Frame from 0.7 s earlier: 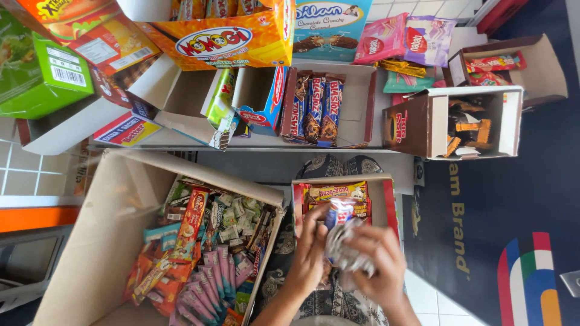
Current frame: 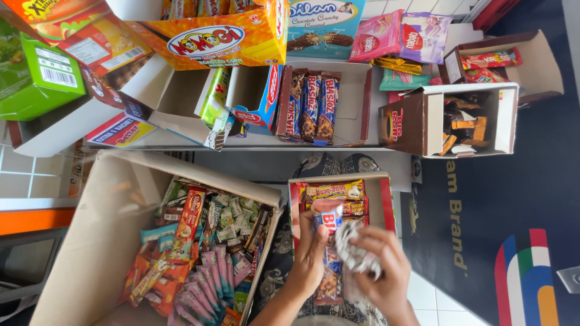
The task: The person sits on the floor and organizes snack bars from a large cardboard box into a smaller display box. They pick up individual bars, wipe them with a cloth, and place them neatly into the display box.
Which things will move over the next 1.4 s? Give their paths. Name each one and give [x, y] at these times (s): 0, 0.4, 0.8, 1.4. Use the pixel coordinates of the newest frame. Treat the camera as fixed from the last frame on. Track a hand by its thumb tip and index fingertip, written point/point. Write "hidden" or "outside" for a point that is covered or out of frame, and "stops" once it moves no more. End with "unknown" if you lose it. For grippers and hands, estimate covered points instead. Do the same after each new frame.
blue and brown Blastoz snack bar: [330, 252] [301, 228] [326, 250] [327, 256]
white and grey checked cloth: [356, 251] [340, 280] [353, 235] [351, 243]
left hand: [319, 228]/[328, 218] [280, 207]/[291, 192] [308, 219]/[316, 207] [324, 222]/[327, 214]
right hand: [354, 267]/[353, 242] [346, 292]/[339, 267] [343, 246]/[347, 225] [351, 251]/[352, 228]

